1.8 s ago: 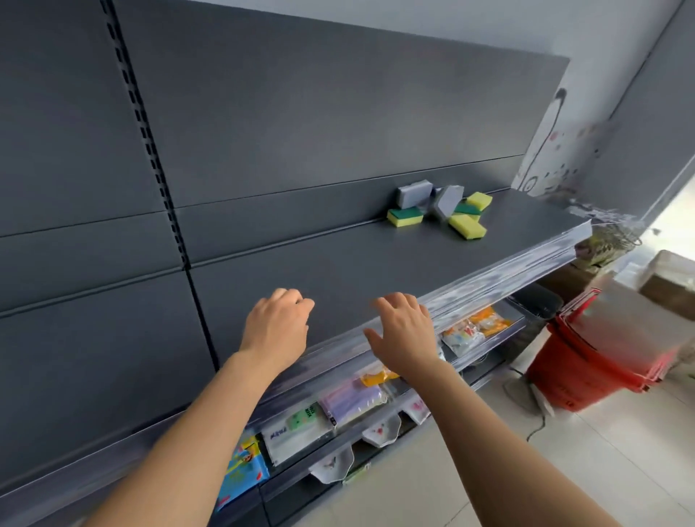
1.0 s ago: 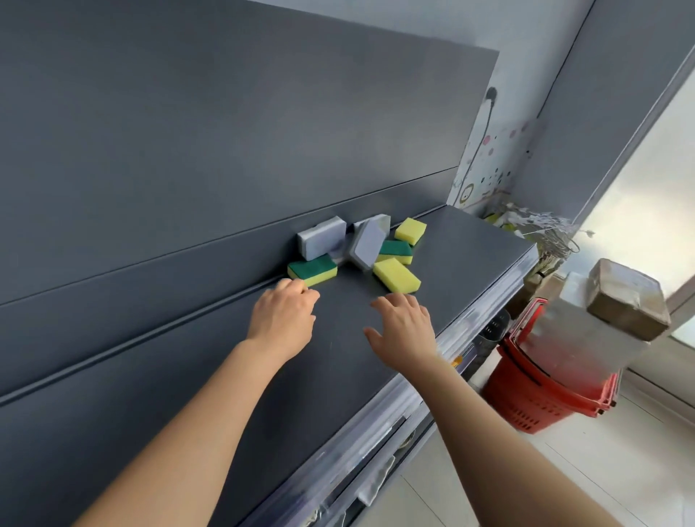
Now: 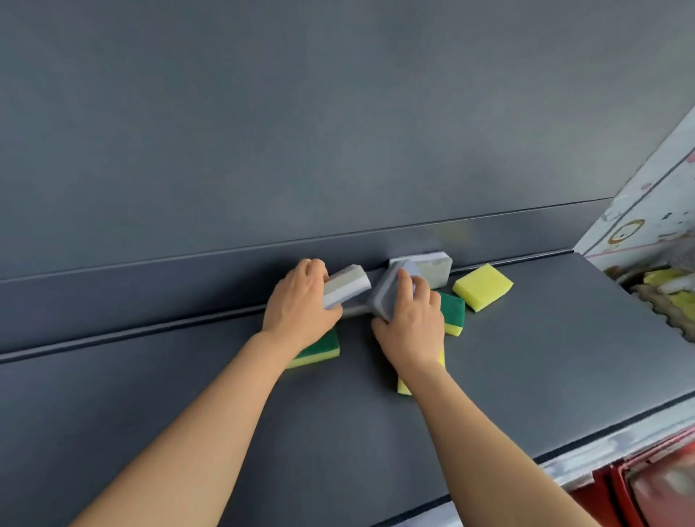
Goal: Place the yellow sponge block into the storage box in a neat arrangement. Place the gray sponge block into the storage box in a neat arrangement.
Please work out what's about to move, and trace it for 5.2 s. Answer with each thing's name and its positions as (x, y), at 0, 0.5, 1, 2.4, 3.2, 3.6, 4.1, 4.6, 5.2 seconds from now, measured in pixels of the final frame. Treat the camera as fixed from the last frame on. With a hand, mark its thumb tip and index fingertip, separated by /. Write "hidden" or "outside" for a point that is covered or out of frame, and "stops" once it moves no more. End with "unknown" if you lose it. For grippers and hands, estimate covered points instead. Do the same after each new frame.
gray sponge block: (340, 287) (270, 296) outside hidden hidden hidden hidden hidden hidden
gray sponge block: (391, 289) (324, 283) outside hidden hidden hidden hidden hidden hidden
left hand: (336, 300)/(323, 283) (261, 263)/(275, 271) outside unknown
right hand: (383, 317)/(405, 270) (332, 283)/(343, 244) outside unknown

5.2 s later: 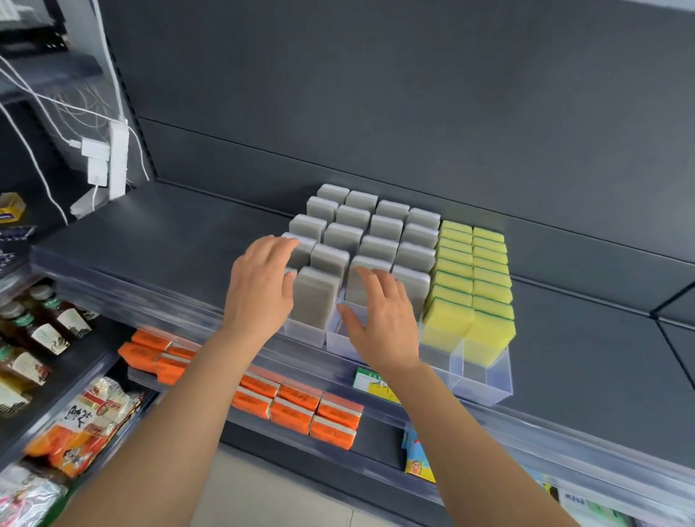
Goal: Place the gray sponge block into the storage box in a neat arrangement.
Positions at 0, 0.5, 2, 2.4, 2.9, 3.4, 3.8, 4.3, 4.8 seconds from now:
left hand: (287, 274)/(293, 242) (495, 354)/(510, 320) outside outside outside outside outside outside outside
right hand: (343, 303)/(358, 269) (560, 382)/(580, 346) outside outside outside outside outside outside outside

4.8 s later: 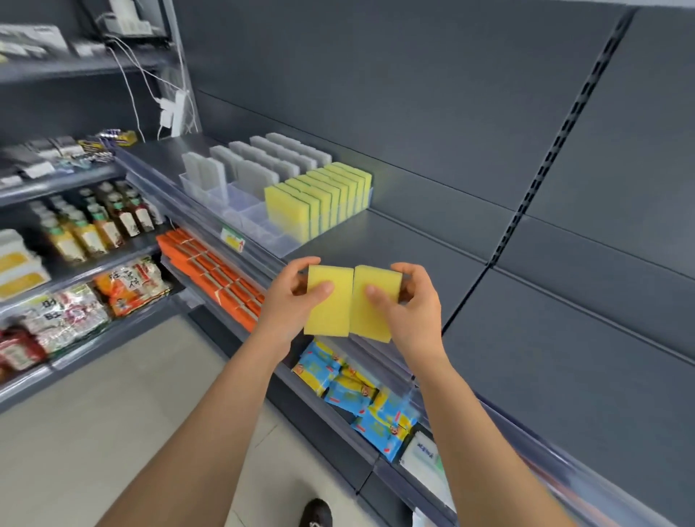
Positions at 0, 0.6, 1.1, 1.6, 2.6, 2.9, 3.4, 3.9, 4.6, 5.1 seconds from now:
yellow sponge with green pad: (329, 301) (260, 219) (248, 194) (256, 199) (265, 213) stops
yellow sponge with green pad: (374, 303) (294, 216) (278, 210) (284, 223) stops
left hand: (330, 282)/(323, 259) (260, 206)/(253, 185) (247, 185)/(243, 164) (257, 197)/(259, 173) (262, 214)/(270, 192) (272, 206)/(279, 187) (352, 265)/(371, 243) (491, 386)/(517, 368) outside outside
right hand: (368, 285)/(388, 269) (291, 207)/(306, 193) (280, 206)/(294, 192) (288, 221)/(299, 211) (287, 223)/(302, 210) (292, 220)/(313, 212) (381, 288)/(411, 274) (547, 467)/(603, 462) outside outside

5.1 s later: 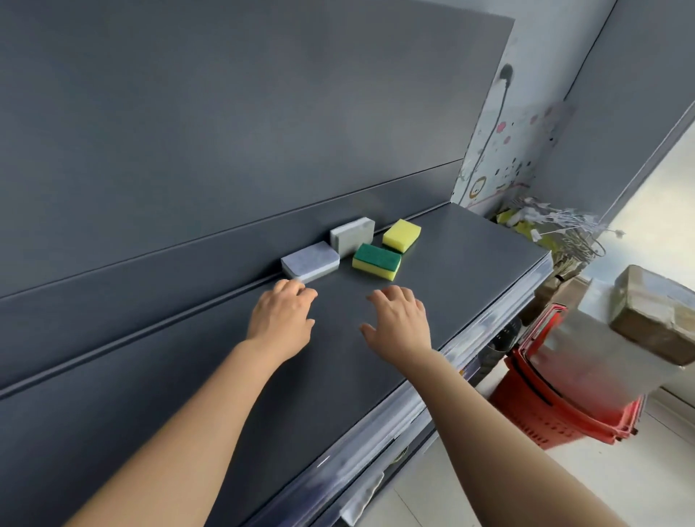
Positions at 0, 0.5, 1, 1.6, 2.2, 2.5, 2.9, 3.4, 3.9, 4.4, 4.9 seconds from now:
gray sponge block: (311, 262) (311, 262) (317, 281) (259, 318) outside hidden hidden hidden hidden hidden hidden
gray sponge block: (352, 236) (352, 236) (353, 239) (290, 266) outside hidden hidden hidden hidden hidden hidden
left hand: (315, 312)/(316, 286) (326, 276)/(316, 248) (338, 284)/(310, 265) (257, 301)/(237, 295) outside unknown
right hand: (360, 322)/(370, 294) (348, 260)/(347, 232) (351, 247)/(337, 236) (295, 255)/(288, 227) outside unknown

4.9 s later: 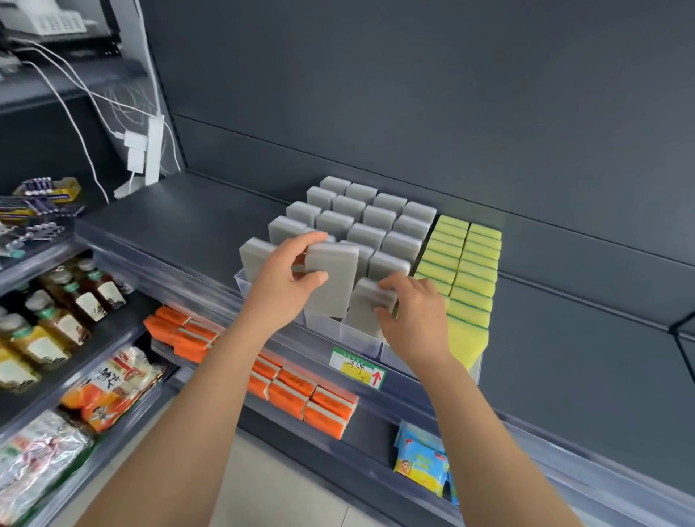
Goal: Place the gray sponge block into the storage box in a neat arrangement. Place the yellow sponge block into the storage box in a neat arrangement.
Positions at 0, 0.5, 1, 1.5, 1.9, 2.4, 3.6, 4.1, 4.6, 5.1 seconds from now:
left hand: (324, 273)/(328, 235) (335, 268)/(346, 239) (332, 281)/(343, 256) (328, 287)/(336, 267) (330, 289)/(340, 257) (290, 266)/(300, 243) (320, 268)/(329, 246) (466, 372)/(495, 349) outside outside
right hand: (381, 308)/(383, 288) (370, 302)/(385, 290) (371, 300)/(379, 276) (371, 301)/(381, 279) (362, 300)/(382, 275) (342, 285)/(351, 266) (373, 287)/(390, 275) (530, 414)/(571, 392) outside outside

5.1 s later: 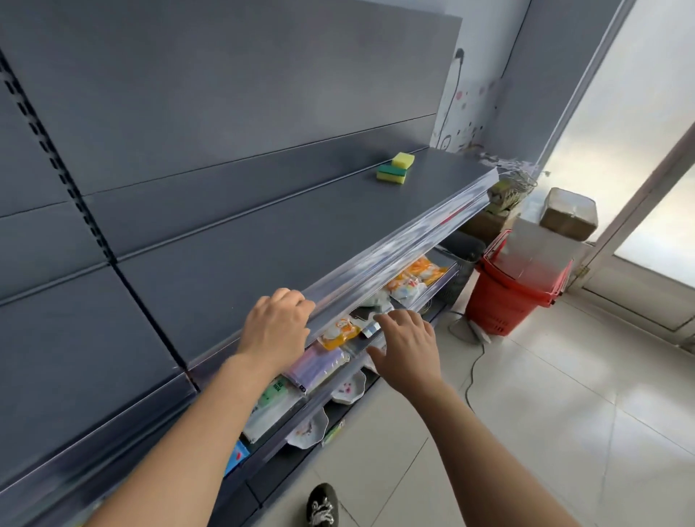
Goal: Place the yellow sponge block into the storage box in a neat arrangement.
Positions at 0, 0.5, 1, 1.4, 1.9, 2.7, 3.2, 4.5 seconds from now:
yellow sponge with green pad: (391, 174) (391, 174) (391, 174) (391, 174) (393, 173) (401, 175) (396, 225) outside
yellow sponge with green pad: (403, 161) (403, 161) (403, 161) (403, 161) (403, 161) (414, 163) (405, 195) (66, 428)
left hand: (311, 323)/(313, 301) (370, 237)/(371, 227) (404, 200)/(402, 189) (405, 182)/(400, 169) (398, 176)/(390, 161) (400, 167)/(390, 153) (397, 219)/(387, 209) outside
right hand: (365, 341)/(373, 309) (412, 255)/(418, 239) (440, 206)/(443, 192) (434, 186)/(434, 175) (409, 172)/(399, 158) (411, 166)/(398, 152) (395, 191)/(382, 181) (9, 441)/outside

